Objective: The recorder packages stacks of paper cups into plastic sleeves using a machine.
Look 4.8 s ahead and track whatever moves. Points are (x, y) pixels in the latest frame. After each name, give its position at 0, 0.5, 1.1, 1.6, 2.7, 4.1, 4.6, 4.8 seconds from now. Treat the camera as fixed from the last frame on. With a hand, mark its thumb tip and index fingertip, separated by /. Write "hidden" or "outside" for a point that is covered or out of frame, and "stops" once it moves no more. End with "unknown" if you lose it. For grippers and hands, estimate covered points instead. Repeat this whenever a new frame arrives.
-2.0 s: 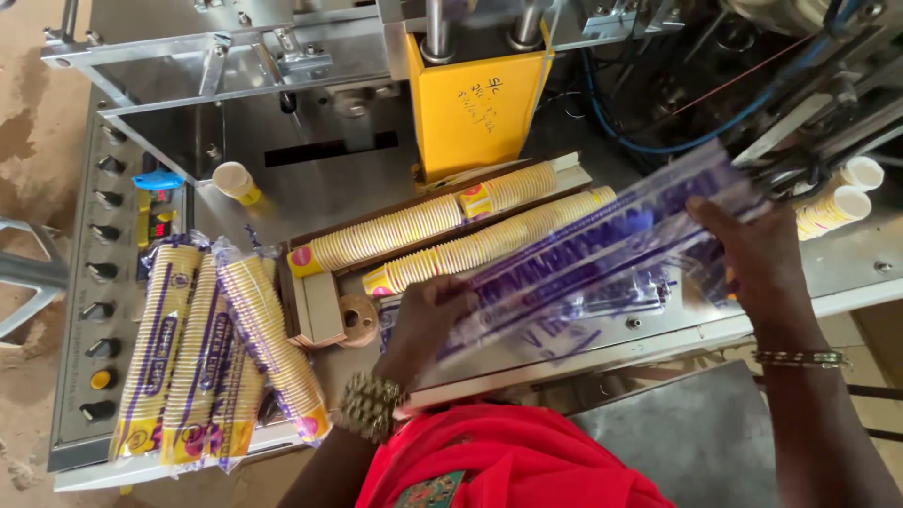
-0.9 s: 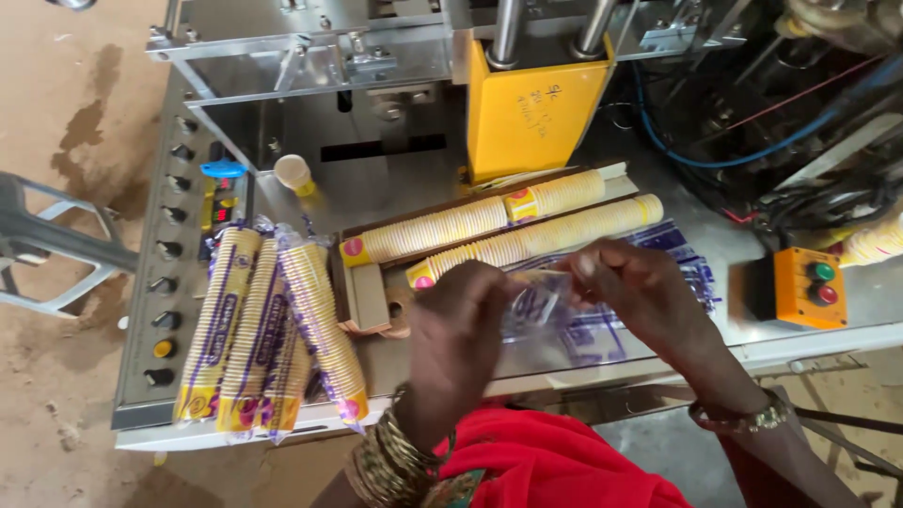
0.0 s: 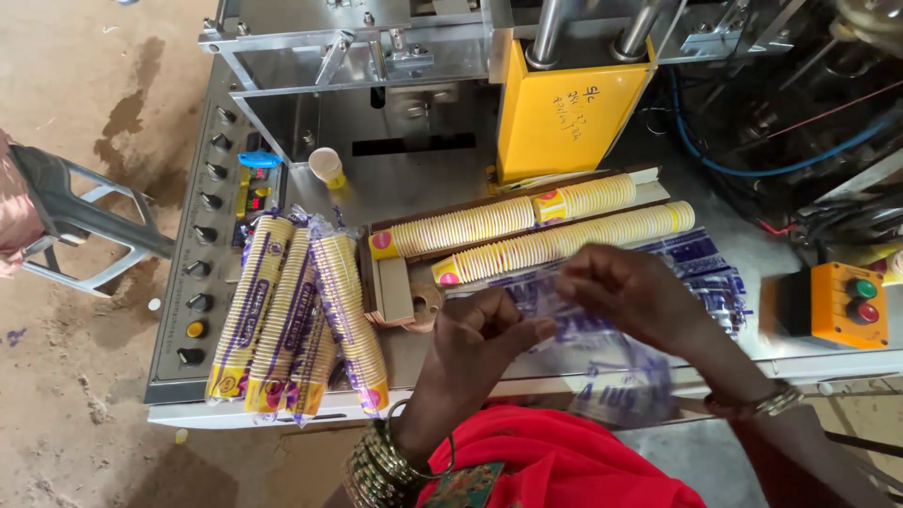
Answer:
clear plastic sleeve with purple print: (600, 353) (531, 329) (542, 310) (444, 358) (429, 371) hidden hidden (565, 461)
stack of yellow paper cups: (454, 227) (454, 227) (454, 227) (454, 227) (505, 420) hidden hidden (506, 507)
left hand: (545, 325)/(511, 345) (516, 311)/(508, 305) (466, 328)/(467, 302) (415, 344)/(422, 327) (464, 251)/(467, 247) unknown
right hand: (567, 288)/(571, 286) (538, 304)/(538, 287) (506, 352)/(512, 358) (478, 364)/(494, 372) (474, 392)/(473, 332) unknown

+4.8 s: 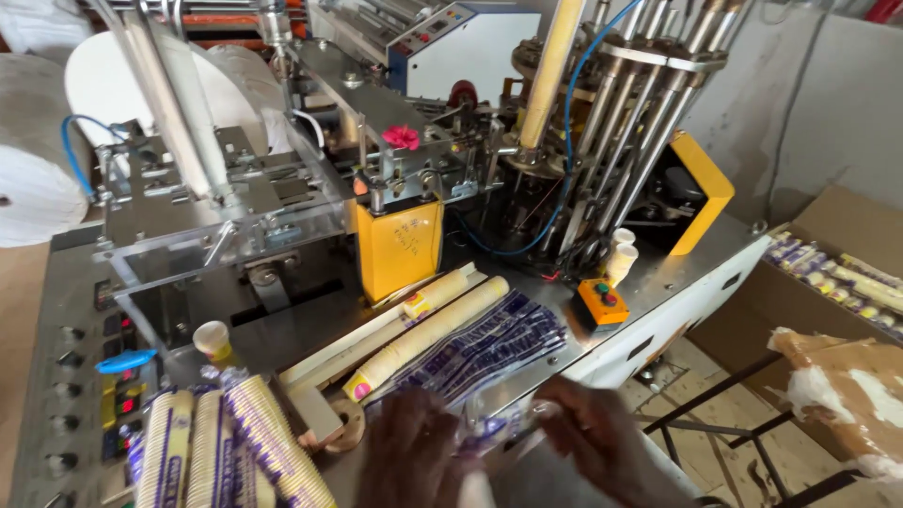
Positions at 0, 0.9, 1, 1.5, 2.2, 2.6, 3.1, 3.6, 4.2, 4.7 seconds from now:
clear plastic sleeve with purple print: (491, 428) (428, 450) (429, 459) outside hidden hidden hidden hidden hidden hidden
stack of yellow paper cups: (473, 487) (450, 413) (440, 417) (278, 447) (163, 469) (206, 425) (234, 446) stops
shorter stack of yellow paper cups: (435, 295) (435, 295) (435, 295) (435, 295) (435, 295) (435, 295) (435, 295) (435, 295) (359, 309) (386, 256)
long stack of yellow paper cups: (427, 334) (427, 334) (427, 334) (427, 334) (427, 334) (412, 346) (424, 333) (444, 276) (436, 288) (445, 277)
left hand: (470, 471)/(449, 441) (426, 472)/(419, 458) (428, 476)/(418, 464) outside (216, 478)/(159, 492) (248, 442)/(168, 431) (361, 395)/(349, 369) (376, 325)/(373, 299) (410, 419)/(404, 424) (405, 410)/(398, 408)
right hand: (532, 420)/(526, 425) (452, 501)/(456, 476) (453, 506)/(454, 479) outside (438, 403)/(436, 396) (469, 293)/(468, 278) (478, 289)/(485, 278) (501, 246)/(501, 237) (402, 320)/(398, 306) (418, 321)/(399, 320)

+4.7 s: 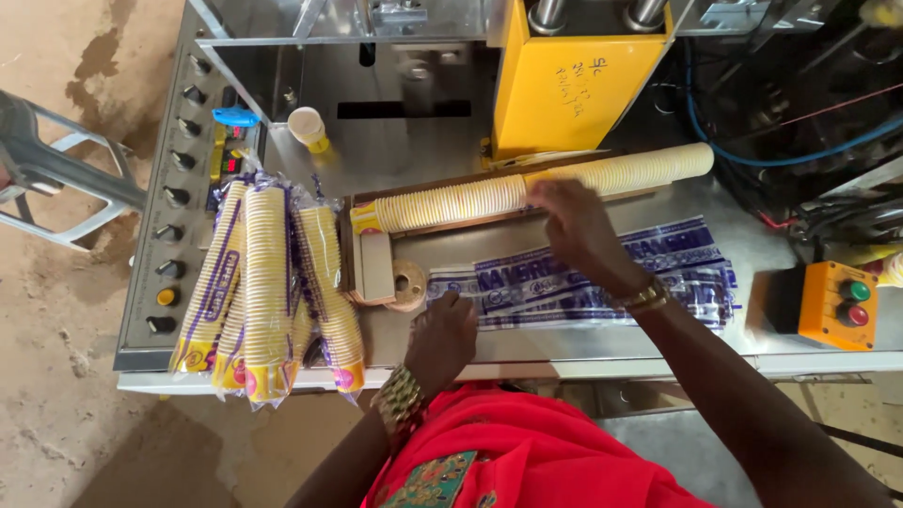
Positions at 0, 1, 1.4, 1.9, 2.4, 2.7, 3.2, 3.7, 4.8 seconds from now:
clear plastic sleeve with purple print: (564, 268) (561, 251) (538, 254) (571, 250) (637, 271) (670, 389) (576, 343) (543, 330) (461, 342)
left hand: (477, 318)/(472, 310) (530, 269)/(491, 234) (521, 197)/(526, 189) (521, 242)/(520, 229) (395, 301)/(388, 290) (528, 283)/(519, 281) (512, 288)/(480, 327) (531, 306)/(518, 310) (408, 301)/(410, 295)
right hand: (548, 221)/(524, 207) (587, 211)/(581, 204) (612, 255)/(613, 226) (587, 261)/(587, 186) (652, 214)/(637, 192) (551, 270)/(535, 257) (553, 269)/(551, 291) (545, 275)/(541, 256) (508, 252)/(512, 260)

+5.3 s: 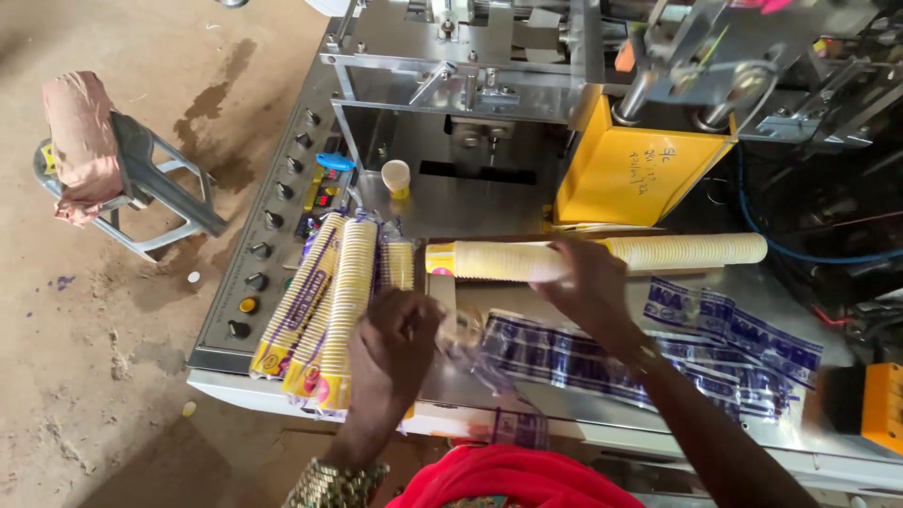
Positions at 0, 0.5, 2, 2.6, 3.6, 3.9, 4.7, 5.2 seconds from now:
shorter stack of yellow paper cups: (501, 261) (554, 447) hidden outside outside outside (453, 420) (420, 271)
clear plastic sleeve with purple print: (494, 388) (505, 370) outside outside outside outside hidden hidden
left hand: (435, 307)/(432, 312) (586, 299)/(574, 292) outside outside outside outside (439, 482)/(420, 401) (438, 317)/(395, 280)
right hand: (533, 289)/(553, 248) (615, 333)/(584, 317) outside outside outside outside (568, 303)/(593, 288) (690, 295)/(706, 282)

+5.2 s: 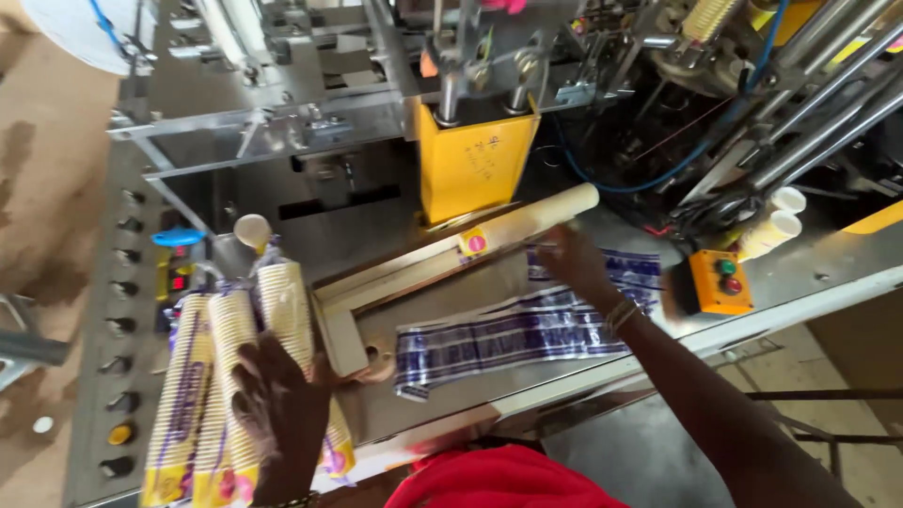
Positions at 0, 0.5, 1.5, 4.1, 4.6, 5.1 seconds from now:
shorter stack of yellow paper cups: (286, 322) (285, 332) (299, 353) hidden hidden hidden
long stack of yellow paper cups: (529, 220) (482, 234) (400, 265) (413, 257) stops
long stack of yellow paper cups: hidden hidden hidden hidden (590, 199) (509, 251)
right hand: (539, 251)/(547, 236) (553, 199)/(549, 194) (477, 244)/(466, 233) outside (509, 262)/(537, 227) (458, 315)/(451, 318)

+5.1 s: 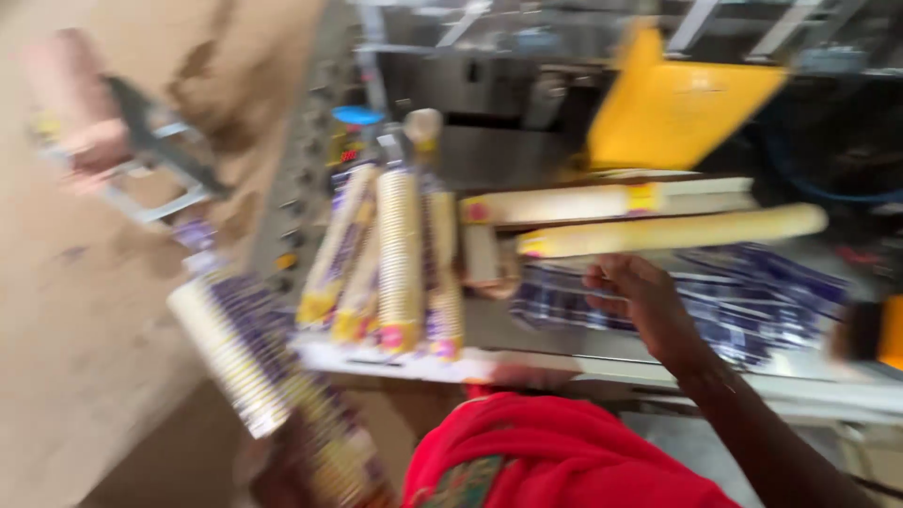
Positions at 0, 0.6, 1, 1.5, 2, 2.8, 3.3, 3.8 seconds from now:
stack of yellow paper cups: (399, 257) (399, 257) (399, 257) (392, 238) (387, 263) (382, 246) (391, 236) (365, 230)
shorter stack of yellow paper cups: hidden (470, 279) (453, 270) (430, 285) (368, 308) (368, 304) (384, 296) (361, 305)
bunch of sleeved cup packs: (360, 261) (360, 261) (352, 264) (357, 264) (333, 273) (327, 253) (334, 248) (302, 244)
right hand: (596, 271)/(582, 274) (460, 315)/(464, 307) (463, 297)/(446, 292) (465, 298)/(454, 306) (427, 280)/(424, 274) (406, 279)/(396, 276) (420, 261)/(414, 263) (400, 281)/(398, 265)

